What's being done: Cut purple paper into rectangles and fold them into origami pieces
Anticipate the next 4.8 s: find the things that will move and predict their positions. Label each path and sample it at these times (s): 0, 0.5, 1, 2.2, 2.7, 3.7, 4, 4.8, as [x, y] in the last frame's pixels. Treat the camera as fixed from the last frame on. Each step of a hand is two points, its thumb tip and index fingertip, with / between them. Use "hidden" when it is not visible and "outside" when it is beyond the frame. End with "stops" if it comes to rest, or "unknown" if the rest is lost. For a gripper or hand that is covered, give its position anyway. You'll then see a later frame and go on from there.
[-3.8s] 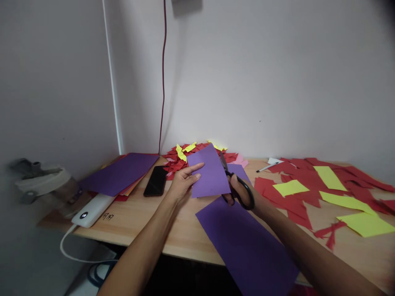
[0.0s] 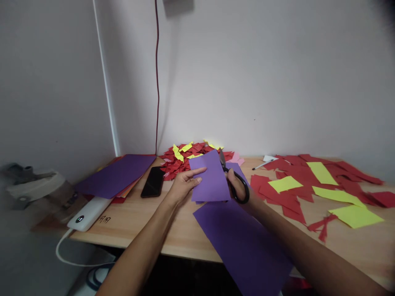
black-handled scissors: [229, 175] hidden hidden [269, 152] [263, 153] [259, 174] [258, 180] [262, 182]
small folded purple paper: [209, 177] [210, 177] [212, 180] [235, 177] stops
purple paper sheet: [243, 244] [243, 244] [243, 244] [243, 244] [238, 247] [209, 210] [208, 214] [187, 202]
left hand: [203, 181]/[204, 169] [204, 181]/[205, 170] [204, 182]/[206, 171] [227, 175]/[227, 161] [210, 217]/[207, 207] [189, 185]/[187, 188] [188, 184]/[188, 190] [174, 197]/[180, 196]

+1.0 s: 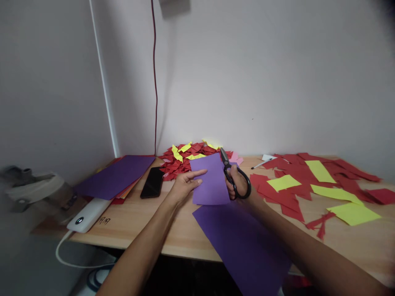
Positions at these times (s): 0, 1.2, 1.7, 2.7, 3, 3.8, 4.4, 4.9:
black-handled scissors: hidden [267, 151] [261, 152] [258, 174] [257, 179] [261, 181] stops
small folded purple paper: [211, 180] [234, 177] stops
purple paper sheet: [243, 244] [243, 244] [238, 247] [208, 210] [207, 213] [187, 202] [196, 201] [200, 202]
left hand: [203, 182]/[205, 171] [226, 174]/[226, 161] [209, 217]/[207, 207] [188, 185]/[186, 189] [187, 185]/[187, 190] [174, 197]/[180, 197] [184, 222]/[183, 200] [183, 220]/[190, 211]

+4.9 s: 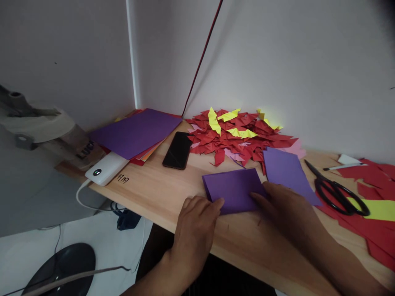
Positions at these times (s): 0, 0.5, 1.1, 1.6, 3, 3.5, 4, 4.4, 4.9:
purple paper sheet: [235, 191] [231, 189] [231, 189] [232, 194] [232, 193] [232, 194] [232, 193] [234, 196] [238, 198]
left hand: [215, 210]/[224, 201] [215, 205]/[223, 201] [214, 205]/[221, 199] [217, 210]/[224, 205] [215, 212]/[225, 209] [223, 215]/[224, 210] [236, 230]/[235, 205] [241, 239]/[235, 206] [236, 237]/[237, 208]
right hand: [254, 193]/[265, 203] [251, 190]/[262, 200] [251, 187]/[262, 199] [253, 190]/[262, 200] [251, 190]/[259, 198] [251, 190]/[258, 197] [252, 189]/[256, 194] [266, 194]/[255, 178] [238, 217]/[234, 189]

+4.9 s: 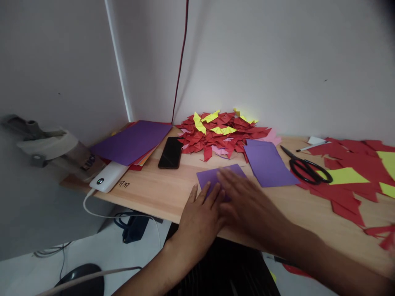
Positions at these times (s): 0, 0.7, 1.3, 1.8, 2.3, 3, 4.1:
purple paper sheet: [221, 182] [228, 185] [235, 199] [237, 178] [242, 158] [251, 148] [239, 148]
left hand: [227, 218]/[226, 194] [217, 230]/[217, 203] [225, 216]/[232, 216] [237, 142]/[231, 149] [215, 129]/[223, 140] [235, 151]/[226, 145] [228, 149]/[232, 142]
right hand: [226, 200]/[220, 178] [235, 223]/[238, 196] [240, 222]/[228, 214] [246, 161]/[252, 174] [259, 155]/[257, 167] [267, 149]/[265, 160] [253, 158]/[258, 167]

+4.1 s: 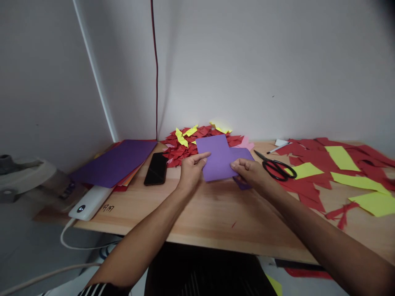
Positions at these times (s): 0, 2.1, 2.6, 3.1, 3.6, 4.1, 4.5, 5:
black-handled scissors: [273, 166] hidden hidden [241, 183] [243, 181] [245, 177] stops
purple paper sheet: [217, 158] [200, 146] [203, 148] [203, 148] [206, 147] [208, 146] stops
left hand: [208, 160]/[210, 153] [191, 149]/[190, 143] [194, 150]/[193, 144] [194, 150]/[193, 144] [199, 151]/[197, 144] [204, 153]/[201, 145] [204, 153]/[200, 143] [202, 152]/[198, 142]

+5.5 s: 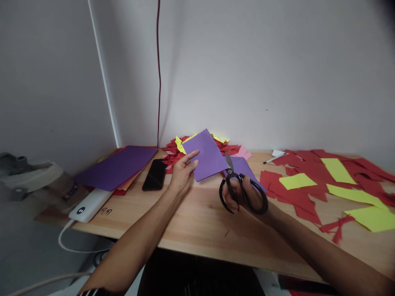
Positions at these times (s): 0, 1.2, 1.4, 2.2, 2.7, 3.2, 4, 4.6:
black-handled scissors: [236, 183] [238, 182] [240, 181] [240, 181] [240, 180] [243, 179] [248, 176] [248, 176]
purple paper sheet: [206, 155] [208, 156] [210, 157] [210, 157] [209, 157] [210, 157] [213, 157] [214, 157]
left hand: [200, 162]/[198, 151] [203, 163]/[200, 152] [204, 164]/[202, 154] [205, 165]/[202, 153] [205, 165]/[202, 154] [204, 164]/[204, 155] [203, 163]/[207, 156] [204, 164]/[209, 156]
right hand: [245, 175]/[225, 195] [246, 173]/[226, 195] [247, 172]/[226, 193] [247, 172]/[230, 194] [248, 172]/[233, 196] [250, 170]/[226, 191] [259, 166]/[235, 193] [262, 163]/[235, 191]

